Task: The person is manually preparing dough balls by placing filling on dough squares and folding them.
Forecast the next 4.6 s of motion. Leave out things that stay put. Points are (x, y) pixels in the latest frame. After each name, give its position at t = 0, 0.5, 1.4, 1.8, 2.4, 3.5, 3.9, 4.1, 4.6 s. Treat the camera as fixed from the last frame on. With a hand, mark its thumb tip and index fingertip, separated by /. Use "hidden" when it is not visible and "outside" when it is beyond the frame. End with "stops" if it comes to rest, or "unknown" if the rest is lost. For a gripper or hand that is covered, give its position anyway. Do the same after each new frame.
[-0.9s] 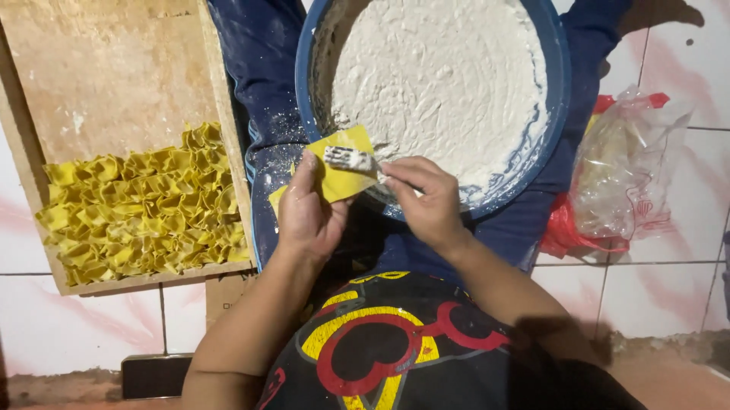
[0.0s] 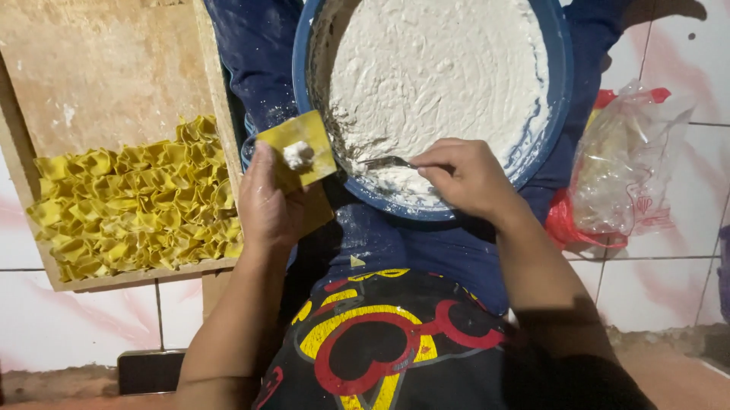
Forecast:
metal fork: (405, 163) (404, 166) hidden hidden hidden (413, 152) (398, 148) (402, 150) (375, 154)
yellow dough square: (297, 151) (322, 162) (372, 193) (384, 181) (383, 174) (162, 130) stops
left hand: (255, 143)/(279, 140) (283, 156)/(305, 152) (361, 185)/(366, 180) (363, 185)/(366, 174) (372, 187)/(374, 164) (170, 145)/(161, 146) (329, 216)/(322, 214) (321, 216)/(316, 217) (317, 218)/(319, 214)
right hand: (426, 172)/(413, 168) (410, 173)/(399, 163) (373, 182)/(378, 175) (408, 174)/(404, 167) (380, 172)/(385, 164) (428, 166)/(417, 156) (405, 153)/(395, 153) (410, 155)/(403, 157) (380, 165)/(374, 163)

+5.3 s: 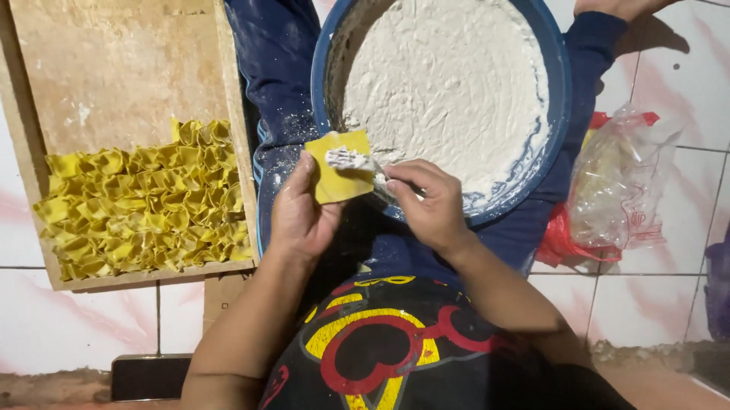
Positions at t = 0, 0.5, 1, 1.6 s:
metal fork: (379, 171) (428, 162) (417, 165) (420, 179)
yellow dough square: (340, 166) (286, 147) (318, 161) (355, 179)
left hand: (307, 158)/(321, 148) (242, 150)/(263, 140) (283, 153)/(301, 151) (309, 145)/(343, 154)
right hand: (387, 181)/(382, 171) (441, 167)/(439, 170) (427, 173)/(417, 168) (417, 184)/(409, 164)

